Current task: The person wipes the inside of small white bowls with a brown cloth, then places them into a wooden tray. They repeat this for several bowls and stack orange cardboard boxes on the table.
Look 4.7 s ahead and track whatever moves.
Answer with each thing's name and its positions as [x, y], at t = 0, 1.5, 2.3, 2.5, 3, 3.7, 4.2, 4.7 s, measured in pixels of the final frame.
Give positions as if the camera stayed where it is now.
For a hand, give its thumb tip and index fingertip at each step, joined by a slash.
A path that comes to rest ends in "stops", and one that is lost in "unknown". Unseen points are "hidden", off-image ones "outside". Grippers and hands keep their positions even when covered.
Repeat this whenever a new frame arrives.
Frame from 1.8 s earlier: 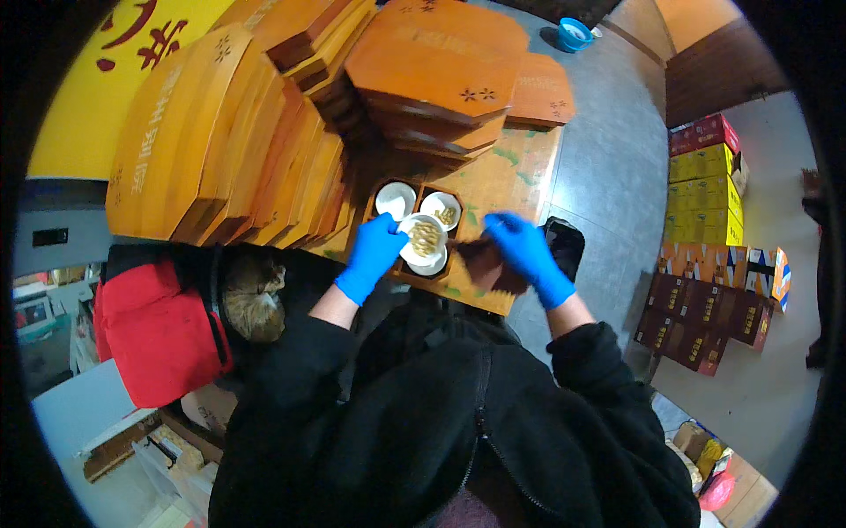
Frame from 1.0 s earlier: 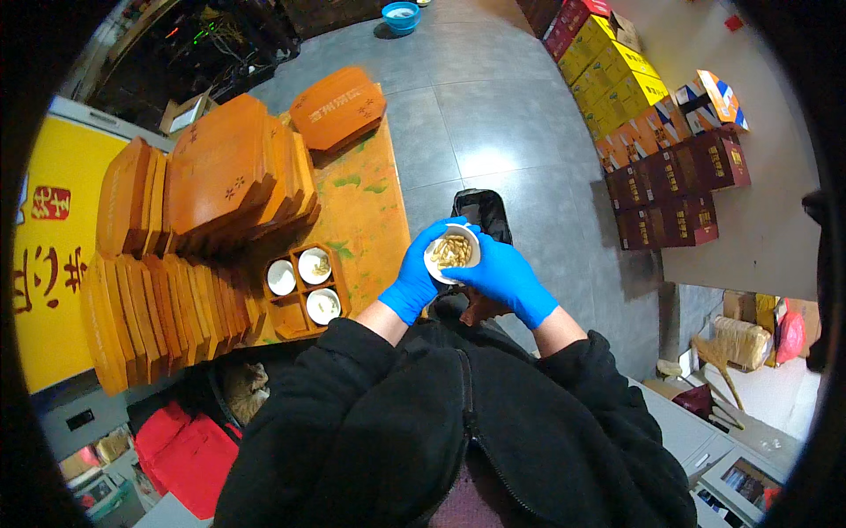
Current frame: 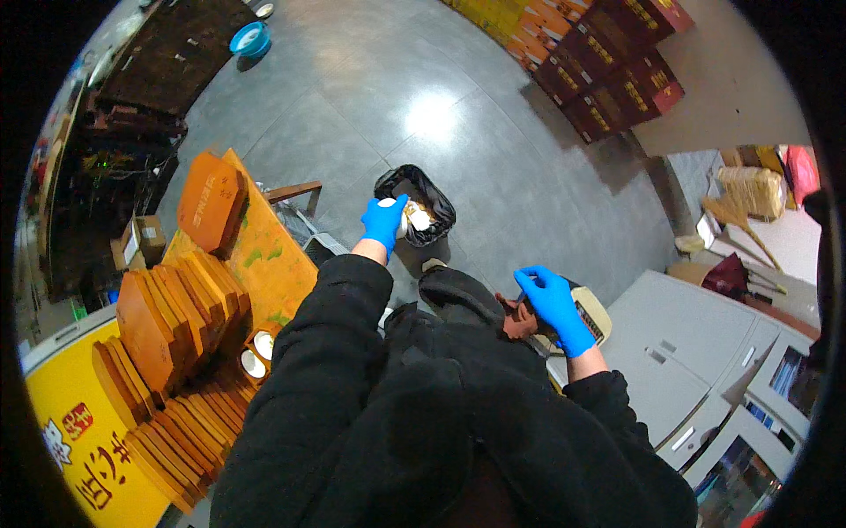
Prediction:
small white bowl: [394, 216] [349, 282] [325, 313] [341, 303] [313, 320] [312, 302] [330, 313] [329, 321]
brown cloth: [518, 318] [355, 259] [326, 273] [346, 248] [410, 206] [333, 256] [339, 287] [322, 308]
left hand: [404, 197]/[382, 204] [369, 260]/[365, 239] [375, 290]/[360, 251] [340, 269]/[339, 245] [262, 288]/[320, 260] [269, 277]/[301, 256] [327, 286]/[335, 273] [305, 278]/[321, 255]
right hand: [518, 275]/[523, 275] [359, 290]/[351, 276] [353, 305]/[328, 299] [362, 286]/[348, 279] [368, 178]/[385, 181] [328, 273]/[337, 246] [353, 323]/[345, 308] [333, 318]/[325, 303]

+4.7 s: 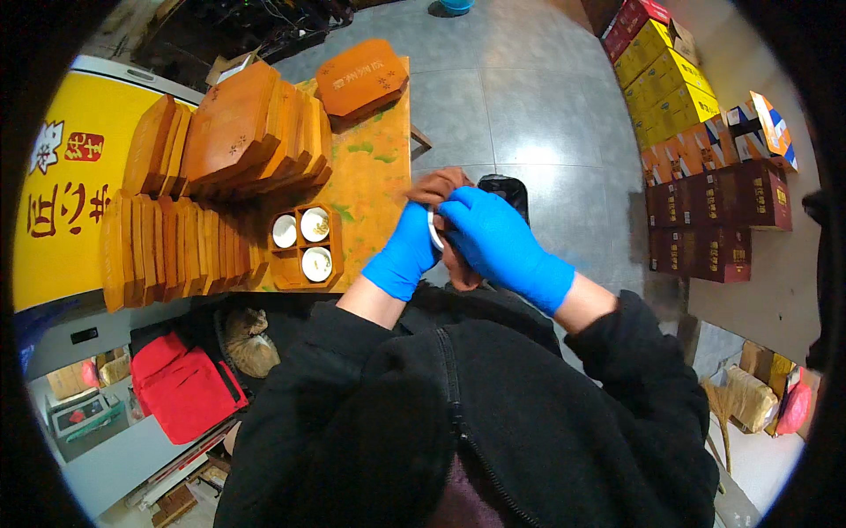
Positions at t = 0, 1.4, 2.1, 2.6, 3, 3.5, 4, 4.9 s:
small white bowl: [435, 228] [364, 271] [290, 271] stops
small white bowl: [317, 264] [317, 264] [317, 264] [321, 265] [313, 267] [362, 214] [411, 200] [490, 182]
brown cloth: [448, 211] [411, 248] [361, 276] [351, 279] [361, 257] [381, 215] [510, 198] [536, 196]
left hand: [438, 183]/[460, 179] [365, 231]/[379, 231] [289, 263]/[286, 260] [296, 276]/[281, 266] [297, 267]/[297, 256] [345, 203]/[383, 198] [476, 178]/[476, 192] [477, 146]/[488, 158]
right hand: [452, 226]/[452, 210] [424, 260]/[429, 251] [349, 254]/[356, 241] [338, 257]/[347, 254] [335, 256]/[344, 254] [373, 215]/[379, 214] [477, 222]/[474, 216] [538, 190]/[539, 181]

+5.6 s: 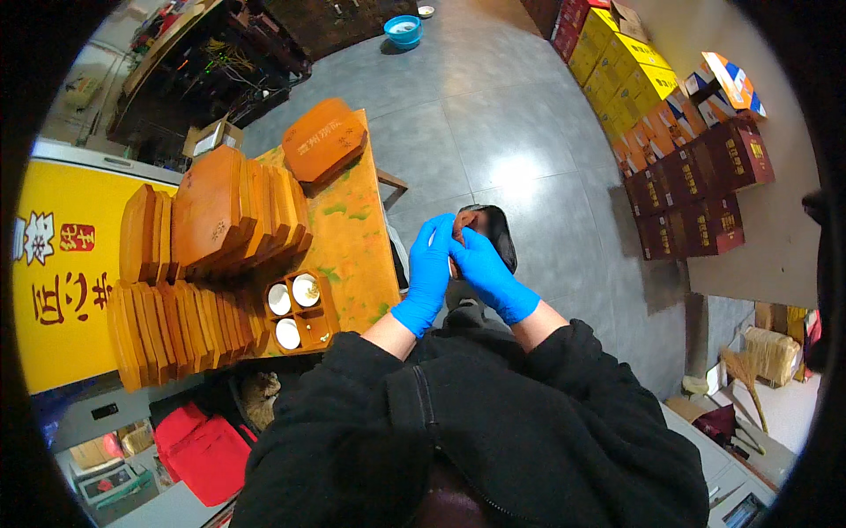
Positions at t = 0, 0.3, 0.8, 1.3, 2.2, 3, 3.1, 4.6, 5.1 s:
small white bowl: [451, 251] [436, 244] [419, 260] [434, 265] [378, 265] [304, 345] [308, 340] [285, 332] [285, 332]
small white bowl: [305, 290] [305, 290] [305, 290] [305, 290] [305, 290] [305, 290] [305, 290] [378, 267] [457, 243]
brown cloth: [467, 226] [481, 212] [479, 244] [465, 236] [397, 296] [367, 340] [363, 347] [414, 339] [533, 395]
left hand: [448, 226]/[452, 219] [436, 225]/[435, 214] [399, 230]/[416, 234] [437, 251]/[452, 239] [371, 264]/[386, 262] [295, 344]/[300, 336] [298, 337]/[304, 329] [341, 247]/[373, 246] [475, 227]/[454, 229]
right hand: [445, 242]/[445, 242] [473, 245]/[475, 239] [499, 239]/[484, 220] [474, 280]/[462, 247] [383, 295]/[380, 280] [340, 322]/[357, 324] [332, 329]/[352, 334] [414, 313]/[417, 298] [552, 376]/[555, 370]

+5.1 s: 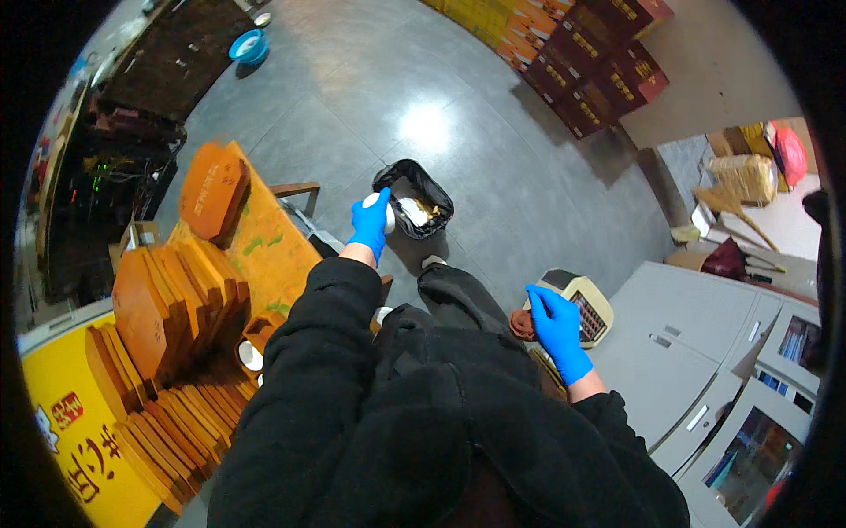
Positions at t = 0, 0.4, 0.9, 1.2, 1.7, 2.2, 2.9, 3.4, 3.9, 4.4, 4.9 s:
small white bowl: [379, 214] [399, 230] [379, 203] [387, 194] [365, 220] [393, 226] [387, 224] [416, 196] [403, 188] [375, 206] [375, 230]
brown cloth: [524, 325] [490, 247] [401, 227] [416, 212] [408, 191] [430, 184] [427, 201] [444, 177] [445, 166] [447, 165] [389, 204]
left hand: [386, 190]/[369, 202] [377, 208]/[402, 202] [367, 180]/[378, 184] [390, 166]/[378, 161] [351, 191]/[354, 202] [371, 200]/[396, 199] [374, 199]/[394, 196] [431, 200]/[431, 182] [421, 189]/[417, 170] [344, 186]/[372, 182] [367, 207]/[379, 207]
right hand: [533, 297]/[533, 289] [501, 211]/[500, 220] [382, 213]/[376, 201] [390, 197]/[384, 188] [410, 180]/[409, 177] [429, 180]/[422, 176] [427, 182]/[420, 187] [449, 160]/[437, 165] [451, 148]/[440, 152] [437, 159]/[441, 147] [384, 247]/[381, 240]

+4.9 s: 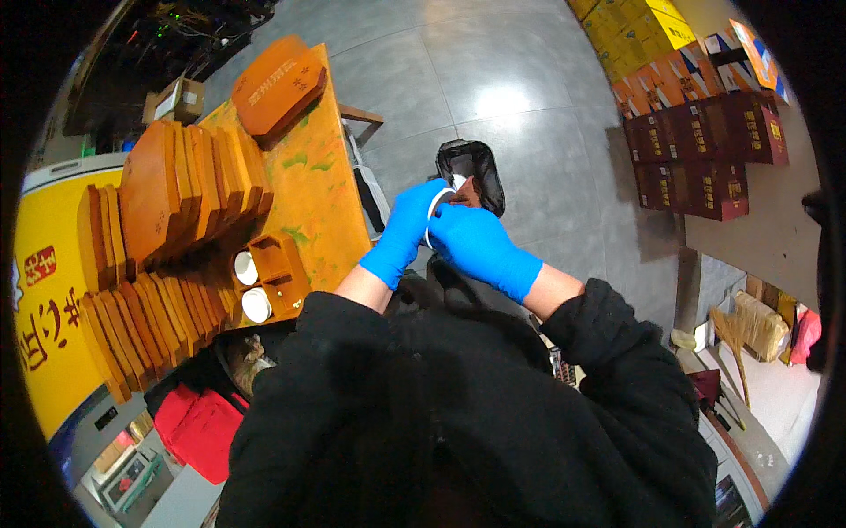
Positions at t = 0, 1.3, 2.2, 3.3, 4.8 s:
small white bowl: [436, 215] [327, 251] [279, 252] [267, 257] [267, 257]
brown cloth: [463, 197] [361, 200] [325, 303] [340, 285] [348, 274]
left hand: [439, 187]/[449, 192] [339, 232]/[337, 211] [270, 248]/[267, 245] [320, 311]/[318, 300] [293, 260]/[342, 230]
right hand: [437, 237]/[436, 227] [341, 243]/[339, 229] [324, 260]/[314, 265] [350, 294]/[343, 263] [394, 259]/[393, 238]

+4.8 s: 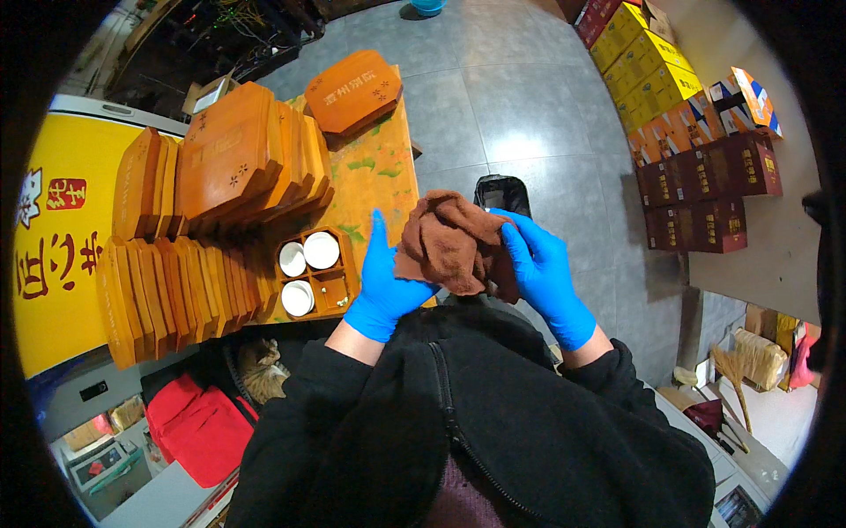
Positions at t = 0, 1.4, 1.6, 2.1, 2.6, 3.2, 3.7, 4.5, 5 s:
brown cloth: [453, 244] [403, 265] [446, 258] [487, 301] [478, 324] [477, 324] [482, 325] [553, 352] [538, 315]
left hand: [404, 224]/[447, 209] [415, 270]/[416, 265] [450, 284]/[452, 283] [354, 292]/[346, 284] [370, 302]/[354, 272] [375, 297]/[362, 298] [333, 265]/[341, 282] [497, 225]/[494, 211] [372, 301]/[374, 303]
right hand: [500, 232]/[496, 218] [503, 225]/[512, 220] [470, 249]/[461, 251] [501, 292]/[495, 288] [492, 320]/[487, 318] [495, 327]/[491, 325] [499, 326]/[494, 326] [567, 361]/[562, 355] [556, 320]/[550, 314]

